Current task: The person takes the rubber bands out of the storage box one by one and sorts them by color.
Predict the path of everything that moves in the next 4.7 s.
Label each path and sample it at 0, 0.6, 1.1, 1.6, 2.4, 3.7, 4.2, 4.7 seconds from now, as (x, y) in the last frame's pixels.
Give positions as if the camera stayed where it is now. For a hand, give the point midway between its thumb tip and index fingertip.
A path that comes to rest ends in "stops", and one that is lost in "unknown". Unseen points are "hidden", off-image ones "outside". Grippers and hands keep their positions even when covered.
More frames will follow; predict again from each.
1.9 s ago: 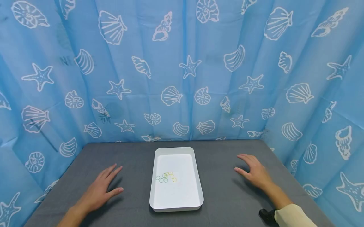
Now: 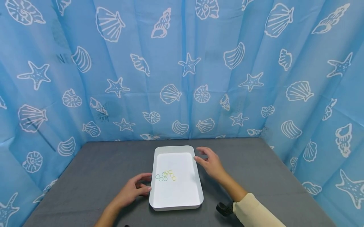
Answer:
right hand: (198, 153) (188, 155) (180, 162) (177, 165) (174, 169) stops

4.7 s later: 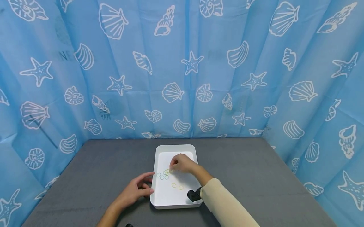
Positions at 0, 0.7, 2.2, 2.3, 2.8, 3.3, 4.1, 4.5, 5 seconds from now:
yellow rubber band: (171, 170) (185, 165) (204, 158) (203, 158) (204, 158) (204, 157) hidden hidden (203, 157)
right hand: (175, 168) (188, 162) (207, 157) (207, 157) (208, 156) (208, 156) (199, 152) (190, 156) (180, 166)

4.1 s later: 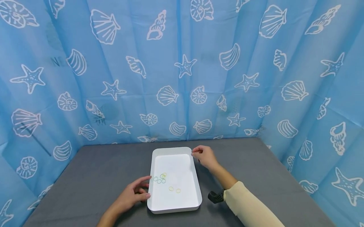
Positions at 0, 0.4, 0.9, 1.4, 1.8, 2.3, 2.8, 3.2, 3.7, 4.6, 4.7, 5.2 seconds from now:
yellow rubber band: (178, 190) (178, 190) (178, 190) (178, 190) (178, 190) (177, 191) (176, 190) (176, 186) (179, 175) (190, 162) (192, 161) (197, 161)
right hand: (195, 154) (186, 158) (176, 169) (176, 181) (179, 188) (180, 190) (180, 189) (180, 184) (182, 173) (194, 160) (195, 160) (202, 159)

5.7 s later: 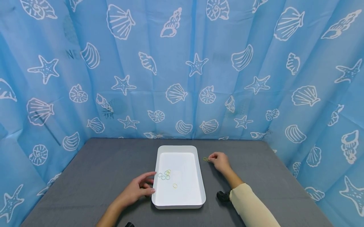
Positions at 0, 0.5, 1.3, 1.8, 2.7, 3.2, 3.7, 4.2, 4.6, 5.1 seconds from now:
right hand: (213, 159) (213, 158) (212, 157) (208, 156) (189, 156) (181, 168) (177, 179) (178, 184) stops

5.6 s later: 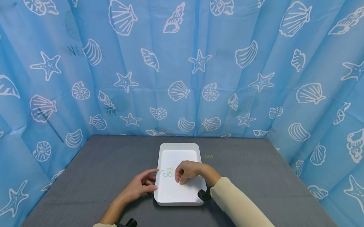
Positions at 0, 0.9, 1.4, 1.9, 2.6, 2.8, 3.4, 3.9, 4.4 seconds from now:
yellow rubber band: (180, 183) (180, 185) (180, 184) (181, 173) (196, 156) (201, 155) (211, 155) (214, 157) (215, 156)
right hand: (183, 183) (184, 184) (184, 183) (186, 171) (200, 155) (205, 154) (215, 155) (218, 156) (219, 155)

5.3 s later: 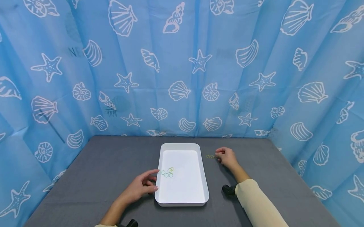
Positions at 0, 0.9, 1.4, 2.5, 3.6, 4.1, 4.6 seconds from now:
right hand: (219, 153) (201, 145) (188, 150) (175, 168) (175, 171) (175, 171) (177, 167)

